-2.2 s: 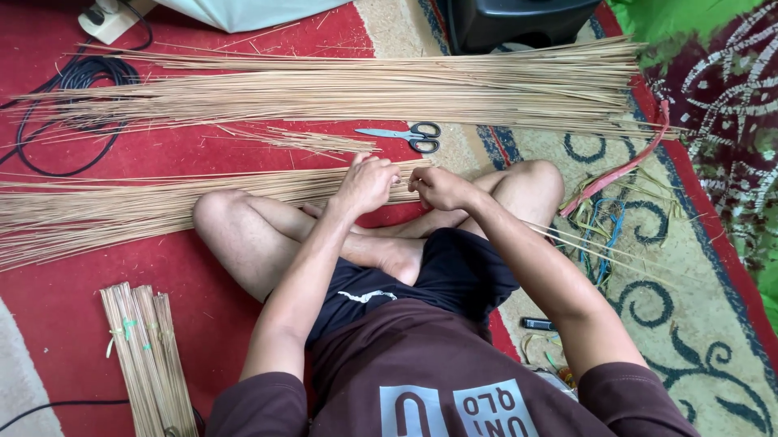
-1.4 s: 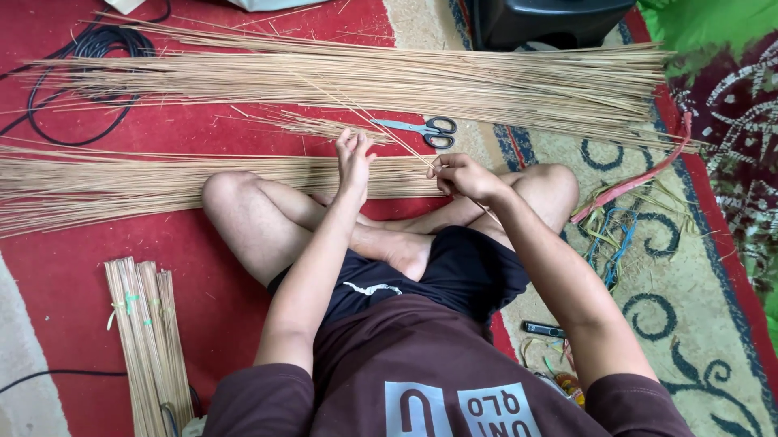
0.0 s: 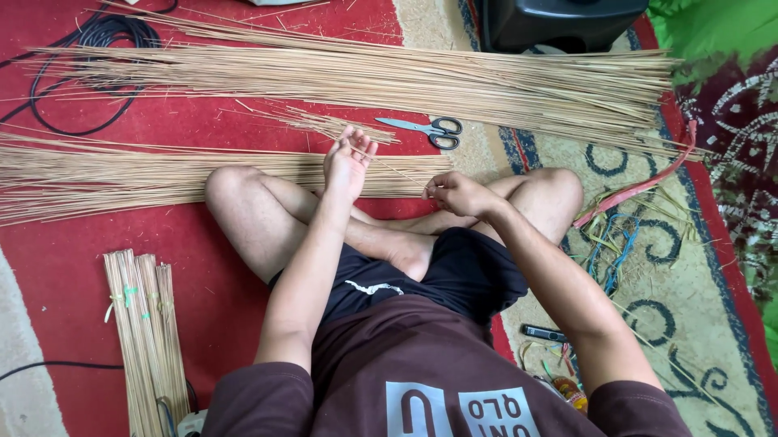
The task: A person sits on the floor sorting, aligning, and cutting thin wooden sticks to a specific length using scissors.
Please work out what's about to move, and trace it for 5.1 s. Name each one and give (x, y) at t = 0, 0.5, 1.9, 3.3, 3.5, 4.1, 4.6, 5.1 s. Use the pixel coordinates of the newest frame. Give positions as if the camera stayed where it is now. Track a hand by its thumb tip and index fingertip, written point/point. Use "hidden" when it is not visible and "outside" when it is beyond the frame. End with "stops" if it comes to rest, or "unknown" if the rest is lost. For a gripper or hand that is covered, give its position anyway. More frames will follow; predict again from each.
black-handled scissors: (427, 130) (427, 130) (407, 131) (409, 140) stops
small bunch of thin wooden sticks: (517, 237) (523, 240) (491, 242) stops
left hand: (340, 139)/(349, 125) (337, 141)/(345, 128) (349, 143)/(365, 142) (356, 138)/(357, 136) (358, 139)/(359, 136) (365, 141)/(364, 136) stops
right hand: (431, 189)/(427, 199) (430, 190)/(425, 200) (412, 153)/(428, 144) (407, 154)/(430, 152) (409, 155)/(430, 153) (418, 152)/(430, 153) (404, 155)/(427, 153) (400, 154)/(425, 153)

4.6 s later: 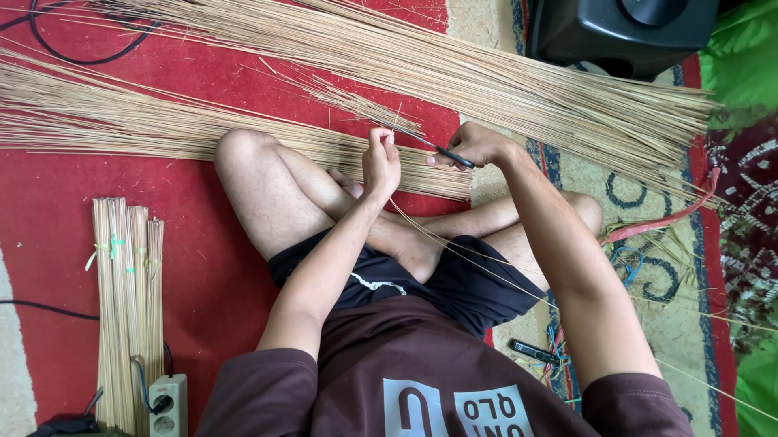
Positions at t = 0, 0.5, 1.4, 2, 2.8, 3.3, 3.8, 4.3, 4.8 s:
black-handled scissors: (438, 149) (438, 148) (442, 149) (442, 149) (462, 142) stops
small bunch of thin wooden sticks: (498, 267) (498, 267) (498, 266) (495, 279) (479, 264) (543, 205) (511, 181) (498, 164) (431, 154)
left hand: (392, 141)/(391, 135) (393, 140)/(392, 134) (393, 141)/(394, 136) (385, 139)/(388, 136) (327, 98)/(347, 105) (291, 70)/(285, 89) (410, 141)/(413, 141) (424, 147)/(425, 145) (406, 156)/(409, 150)
right hand: (434, 163)/(456, 166) (430, 162)/(454, 165) (434, 164)/(457, 165) (435, 165)/(456, 166) (428, 163)/(419, 177) (448, 149)/(445, 160) (429, 149)/(428, 155) (445, 152)/(445, 154) (458, 162)/(461, 164)

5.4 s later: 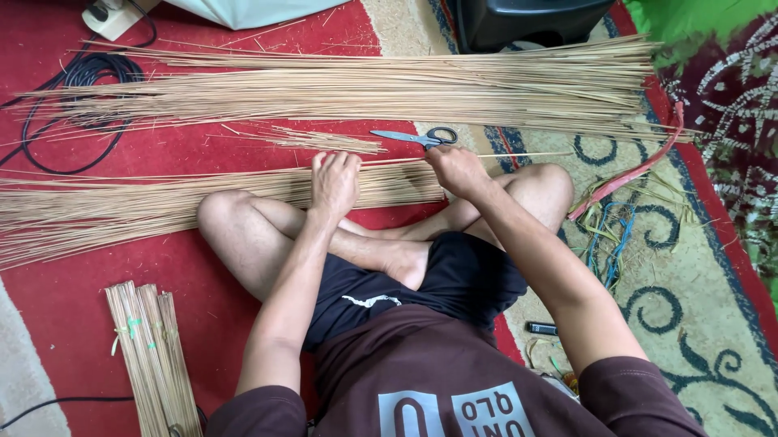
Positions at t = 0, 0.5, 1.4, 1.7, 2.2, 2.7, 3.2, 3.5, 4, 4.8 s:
small bunch of thin wooden sticks: (340, 165) (292, 169) (259, 172) (242, 174) (249, 173) (253, 173) (245, 171) (244, 171) (239, 172) (236, 174)
left hand: (355, 169)/(357, 164) (350, 167)/(353, 163) (356, 166)/(357, 165) (350, 168)/(351, 167) (347, 168)/(354, 159) (345, 174)/(353, 168) (342, 174)/(349, 170) (341, 174)/(345, 166) (342, 177)/(343, 165) (357, 189)/(342, 160)

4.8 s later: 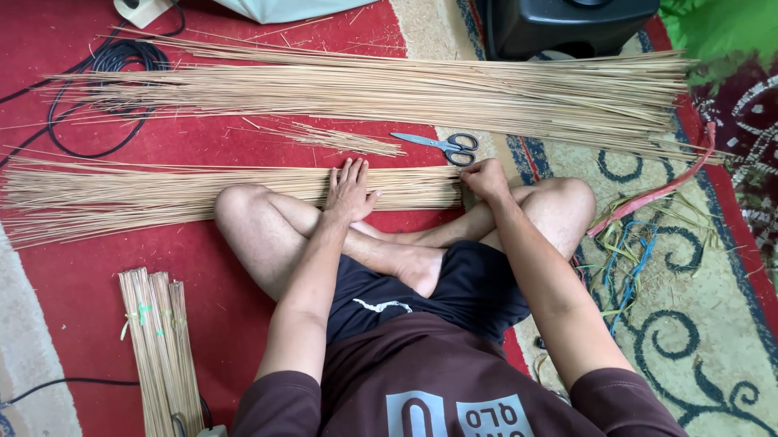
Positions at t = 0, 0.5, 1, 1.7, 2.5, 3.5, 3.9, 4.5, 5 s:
small bunch of thin wooden sticks: hidden hidden hidden hidden hidden hidden hidden (396, 125) (355, 160)
left hand: (378, 193)/(365, 164) (375, 186)/(360, 161) (346, 159)/(327, 160) (354, 168)/(345, 155) (369, 167)/(364, 145) (384, 139)/(387, 103) (383, 134)/(386, 102) (420, 140)/(422, 129) (394, 163)/(394, 158)
right hand: (462, 176)/(462, 172) (464, 168)/(463, 167) (465, 165)/(465, 167) (467, 161)/(466, 165) (455, 152)/(457, 150) (456, 130)/(449, 110) (453, 130)/(448, 108) (440, 130)/(440, 126) (451, 165)/(453, 164)

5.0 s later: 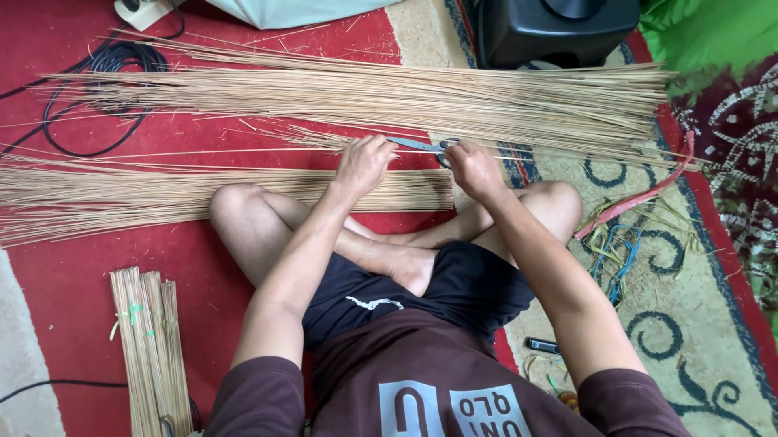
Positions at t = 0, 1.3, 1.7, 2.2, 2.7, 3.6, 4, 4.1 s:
small bunch of thin wooden sticks: (353, 149) (278, 161) (271, 164) (269, 159) (264, 160) (287, 168) (295, 171) (297, 171)
left hand: (392, 155)/(391, 150) (373, 167)/(374, 165) (365, 178)/(367, 176) (366, 181)/(366, 175) (364, 165)/(365, 162) (385, 163)/(387, 166) stops
right hand: (447, 156)/(449, 155) (454, 170)/(455, 168) (447, 180)/(449, 174) (448, 176)/(451, 173) (457, 167)/(457, 164) (480, 149)/(482, 139) stops

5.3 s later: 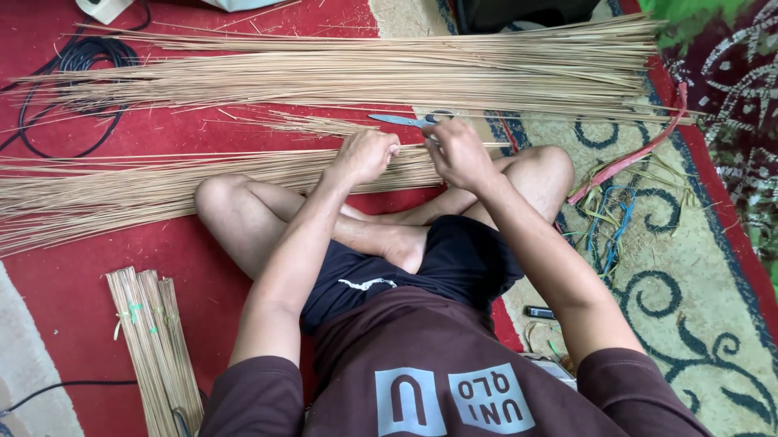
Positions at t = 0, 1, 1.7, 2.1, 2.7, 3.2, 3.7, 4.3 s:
small bunch of thin wooden sticks: (304, 153) (348, 153) (410, 167) (438, 175) (481, 193) (512, 207) (514, 211) (525, 218)
left hand: (390, 149)/(393, 155) (369, 156)/(371, 157) (396, 168)/(399, 167) (365, 158)/(363, 159) (364, 157)/(364, 158) (365, 159)/(363, 161) (363, 150)/(353, 127) (345, 132)/(348, 120)
right hand: (426, 144)/(424, 134) (454, 164)/(457, 165) (430, 178)/(432, 188) (454, 180)/(452, 192) (445, 183)/(443, 197) (437, 179)/(436, 195) (413, 168)/(408, 178) (412, 158)/(412, 163)

